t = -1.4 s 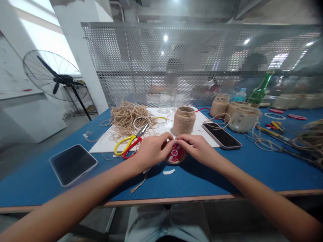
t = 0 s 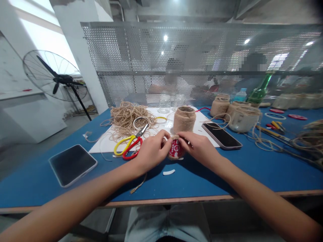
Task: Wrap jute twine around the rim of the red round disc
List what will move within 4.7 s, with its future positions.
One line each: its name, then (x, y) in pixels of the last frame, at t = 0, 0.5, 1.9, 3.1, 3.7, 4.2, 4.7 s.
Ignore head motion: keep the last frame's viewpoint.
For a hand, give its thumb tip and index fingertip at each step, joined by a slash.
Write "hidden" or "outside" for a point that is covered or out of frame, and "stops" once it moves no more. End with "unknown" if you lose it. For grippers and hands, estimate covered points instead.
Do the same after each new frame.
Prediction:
left hand: (171, 140)/(170, 141) (174, 142)/(175, 140) (174, 142)/(174, 141) (167, 136)/(166, 135) (170, 140)/(169, 138) (173, 143)/(171, 141) (173, 145)/(172, 142)

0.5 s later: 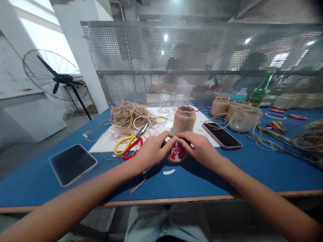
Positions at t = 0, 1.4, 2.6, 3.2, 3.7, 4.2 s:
red round patterned disc: (177, 150) (175, 150) (173, 144) (175, 147) (175, 151) (176, 153)
left hand: (174, 142)/(175, 139) (174, 141)/(174, 140) (167, 135)/(166, 135) (170, 139)/(169, 138) (173, 143)/(172, 140) (173, 144)/(172, 142)
right hand: (180, 142)/(176, 140) (179, 142)/(172, 141) (184, 138)/(180, 134) (182, 139)/(178, 132) (178, 143)/(175, 139) (178, 144)/(176, 143)

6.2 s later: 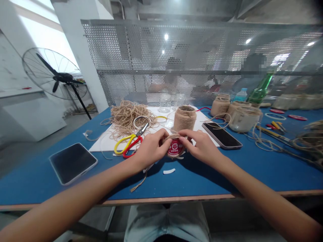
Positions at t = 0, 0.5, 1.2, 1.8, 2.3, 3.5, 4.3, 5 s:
red round patterned disc: (175, 147) (175, 145) (177, 149) (176, 146) (177, 149) (169, 137) (176, 147) (177, 151)
left hand: (170, 140)/(168, 143) (170, 139)/(168, 142) (174, 143)/(171, 146) (171, 140)/(169, 140) (174, 142)/(174, 141) (164, 131)/(164, 132) (173, 140)/(174, 140) (175, 144)/(176, 143)
right hand: (181, 139)/(178, 136) (182, 138)/(178, 133) (179, 140)/(176, 140) (181, 137)/(177, 138) (179, 139)/(176, 142) (185, 138)/(185, 139) (179, 141)/(175, 134) (180, 140)/(178, 140)

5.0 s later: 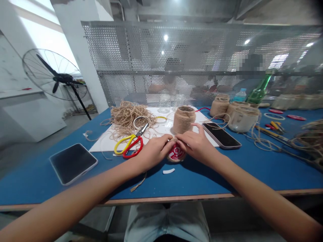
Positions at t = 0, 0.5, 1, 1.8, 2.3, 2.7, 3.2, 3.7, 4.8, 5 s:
red round patterned disc: (176, 151) (176, 149) (175, 150) (175, 148) (175, 148) (174, 148) (175, 148) (177, 151) (177, 142) (174, 142)
left hand: (174, 143)/(175, 143) (173, 142)/(177, 140) (173, 143)/(172, 141) (171, 140)/(171, 141) (172, 141)/(168, 143) (172, 141)/(170, 140) (171, 141)/(169, 140) (174, 144)/(174, 142) (170, 141)/(169, 141) (168, 139)/(167, 138)
right hand: (179, 140)/(177, 140) (180, 140)/(176, 139) (180, 140)/(176, 141) (181, 140)/(175, 131) (181, 140)/(176, 141) (180, 140)/(173, 140) (180, 140)/(175, 139) (180, 142)/(176, 143) (184, 137)/(177, 134) (183, 137)/(177, 135)

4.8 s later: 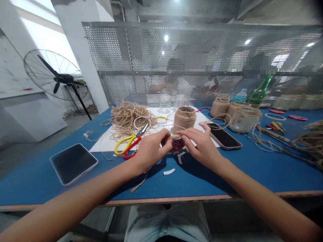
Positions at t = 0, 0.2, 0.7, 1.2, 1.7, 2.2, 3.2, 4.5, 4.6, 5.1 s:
red round patterned disc: (177, 143) (175, 142) (175, 142) (177, 146) (177, 149) stops
left hand: (170, 141)/(169, 142) (168, 139)/(168, 139) (169, 138)/(168, 141) (172, 141)/(172, 144) (175, 142)/(175, 138) (172, 140)/(169, 138) (174, 144)/(173, 143) stops
right hand: (184, 138)/(177, 135) (184, 138)/(178, 135) (184, 138)/(176, 130) (182, 138)/(176, 133) (181, 140)/(175, 139) (182, 139)/(176, 136) (179, 141)/(175, 143) (181, 139)/(176, 134) (181, 139)/(177, 131) (180, 142)/(175, 141)

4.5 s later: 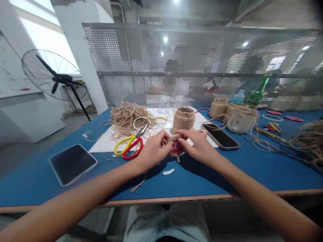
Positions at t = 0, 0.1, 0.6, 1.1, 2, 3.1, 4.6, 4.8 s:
red round patterned disc: (176, 146) (176, 146) (177, 148) (174, 146) (176, 143) (177, 149) (157, 132) (156, 131)
jute twine strand: (175, 136) (175, 136) (175, 139) (175, 136) (176, 134) (174, 139) (176, 121) (177, 121)
left hand: (172, 143)/(171, 144) (172, 144)/(170, 144) (173, 144)/(171, 144) (170, 139)/(168, 141) (170, 141)/(166, 145) (171, 144)/(171, 143) (148, 123)/(151, 126) (148, 122)/(150, 125)
right hand: (180, 139)/(176, 134) (181, 139)/(176, 132) (179, 142)/(174, 141) (181, 138)/(176, 137) (181, 138)/(179, 133) (178, 140)/(175, 140) (198, 126)/(196, 125) (202, 126)/(199, 124)

